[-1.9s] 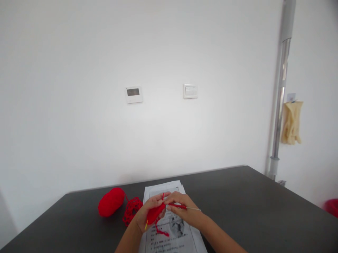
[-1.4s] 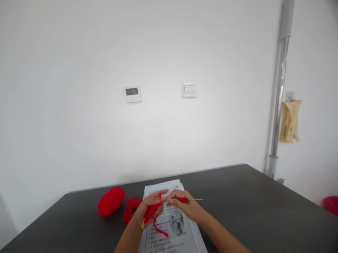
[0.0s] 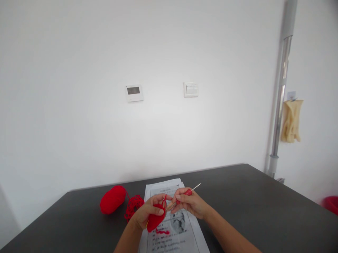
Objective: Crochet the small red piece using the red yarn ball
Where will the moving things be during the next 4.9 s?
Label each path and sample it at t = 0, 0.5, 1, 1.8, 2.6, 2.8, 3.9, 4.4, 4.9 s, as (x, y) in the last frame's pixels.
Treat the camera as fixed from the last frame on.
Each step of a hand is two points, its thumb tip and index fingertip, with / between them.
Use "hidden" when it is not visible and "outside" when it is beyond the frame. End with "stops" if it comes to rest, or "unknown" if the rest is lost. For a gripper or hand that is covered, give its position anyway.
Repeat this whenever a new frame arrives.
small red crochet piece: (155, 219) (159, 211) (160, 211) (164, 210) (168, 208) stops
red-handled crochet hook: (186, 193) (186, 191) (183, 202) (182, 200) stops
left hand: (163, 213)/(170, 199) (167, 205)/(165, 198) (167, 199)/(167, 180) (168, 197)/(166, 179) (169, 194)/(162, 179) (170, 195)/(164, 178) (170, 196)/(166, 181) stops
right hand: (177, 197)/(175, 203) (176, 190)/(175, 197) (169, 200)/(165, 200) (170, 198)/(167, 198) (172, 196)/(170, 198) stops

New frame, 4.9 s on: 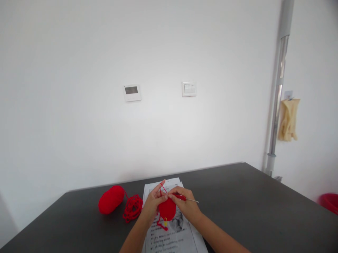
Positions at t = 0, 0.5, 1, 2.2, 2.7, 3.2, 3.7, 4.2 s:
small red crochet piece: (167, 209) (165, 207) (163, 208) (161, 209) (160, 217) (161, 216) (161, 213) (162, 213)
red-handled crochet hook: (181, 197) (183, 198) (183, 198) (183, 192) (184, 195) (182, 198) (180, 199) (174, 211)
left hand: (169, 195)/(165, 179) (167, 195)/(165, 179) (167, 196)/(168, 184) (166, 198)/(167, 186) (165, 208)/(169, 194) (168, 204)/(168, 193) (167, 202)/(166, 192) (165, 193)/(165, 191)
right hand: (170, 195)/(169, 197) (170, 193)/(167, 196) (170, 195)/(167, 196) (171, 193)/(170, 195) (172, 200)/(172, 202) (170, 204)/(171, 205) (171, 202)/(169, 206) (167, 207)/(164, 211)

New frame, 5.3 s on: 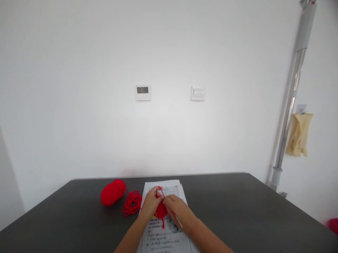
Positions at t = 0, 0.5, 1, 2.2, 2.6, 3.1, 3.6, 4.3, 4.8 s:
red-handled crochet hook: (173, 213) (172, 214) (175, 206) (175, 209) (178, 205) (177, 211) (172, 210) (175, 210) (179, 200)
right hand: (165, 205)/(162, 208) (164, 206)/(161, 208) (168, 202)/(165, 205) (166, 201)/(163, 204) (169, 199)/(166, 201) (167, 201)/(162, 202) (166, 199)/(161, 198) (167, 203)/(163, 205) (170, 199)/(169, 203)

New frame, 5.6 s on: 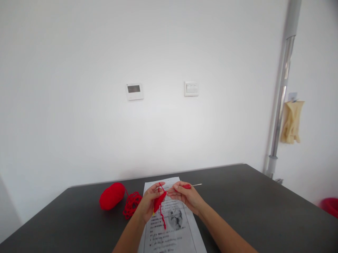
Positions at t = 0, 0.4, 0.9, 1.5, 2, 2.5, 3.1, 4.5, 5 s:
small red crochet piece: (159, 201) (158, 201) (159, 201) (159, 206) (164, 203) (161, 205) (160, 208) (176, 187) (168, 204)
red-handled crochet hook: (185, 187) (183, 192) (181, 202) (179, 199) (178, 204) (173, 215) (175, 215) (193, 187) (185, 193)
left hand: (164, 192)/(164, 183) (164, 191)/(166, 186) (166, 195)/(168, 190) (166, 198)/(167, 181) (169, 192)/(165, 177) (166, 197)/(169, 188) (166, 200)/(170, 191) (149, 183)/(150, 181) (160, 182)/(165, 182)
right hand: (174, 185)/(173, 190) (170, 191)/(168, 193) (170, 197)/(165, 198) (167, 195)/(165, 197) (168, 194)/(165, 196) (164, 204)/(160, 201) (165, 207)/(162, 206) (182, 178)/(180, 184) (172, 188)/(171, 196)

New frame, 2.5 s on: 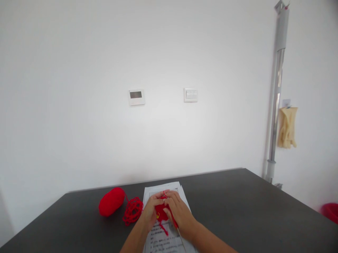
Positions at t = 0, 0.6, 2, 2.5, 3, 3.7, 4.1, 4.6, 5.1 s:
small red crochet piece: (162, 210) (160, 213) (176, 192) (169, 209) (167, 213) (170, 202) (166, 208) (165, 210) (168, 204)
red-handled crochet hook: (174, 220) (176, 220) (193, 192) (185, 197) (181, 202) (183, 204) (181, 210) stops
left hand: (167, 201)/(170, 192) (167, 205)/(170, 196) (149, 188)/(150, 186) (161, 186)/(165, 186) (151, 185)/(158, 179) (163, 191)/(165, 191) (167, 190)/(170, 199) (168, 192)/(169, 195) (167, 191)/(168, 190)
right hand: (165, 209)/(161, 206) (165, 211)/(162, 211) (183, 182)/(181, 189) (173, 193)/(171, 200) (169, 197)/(169, 206) (173, 195)/(170, 198) (170, 201)/(166, 203) (169, 201)/(165, 204) (170, 200)/(166, 201)

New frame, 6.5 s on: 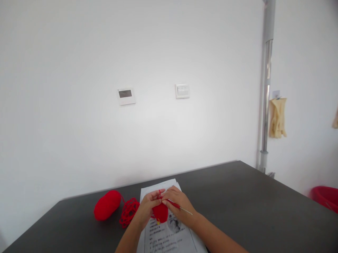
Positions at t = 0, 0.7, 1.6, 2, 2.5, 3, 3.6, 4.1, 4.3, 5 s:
small red crochet piece: (160, 212) (154, 209) (150, 210) (149, 212) (148, 215) (151, 216) (153, 213) (154, 212) stops
red-handled crochet hook: (175, 205) (177, 205) (176, 200) (177, 197) (178, 194) (178, 193) (177, 192) (178, 194) (178, 202) (177, 204)
left hand: (164, 200)/(166, 190) (161, 198)/(162, 188) (158, 201)/(158, 197) (158, 203)/(158, 199) (157, 209)/(157, 205) (159, 210)/(159, 206) (157, 202)/(158, 202) (158, 200)/(157, 199) (160, 200)/(160, 199) (164, 201)/(166, 191)
right hand: (164, 201)/(160, 203) (163, 202)/(159, 202) (164, 202)/(161, 202) (165, 199)/(163, 203) (167, 197)/(166, 203) (169, 193)/(169, 201) (168, 190)/(165, 196) (166, 191)/(162, 196) (163, 199)/(160, 200) (164, 202)/(159, 201)

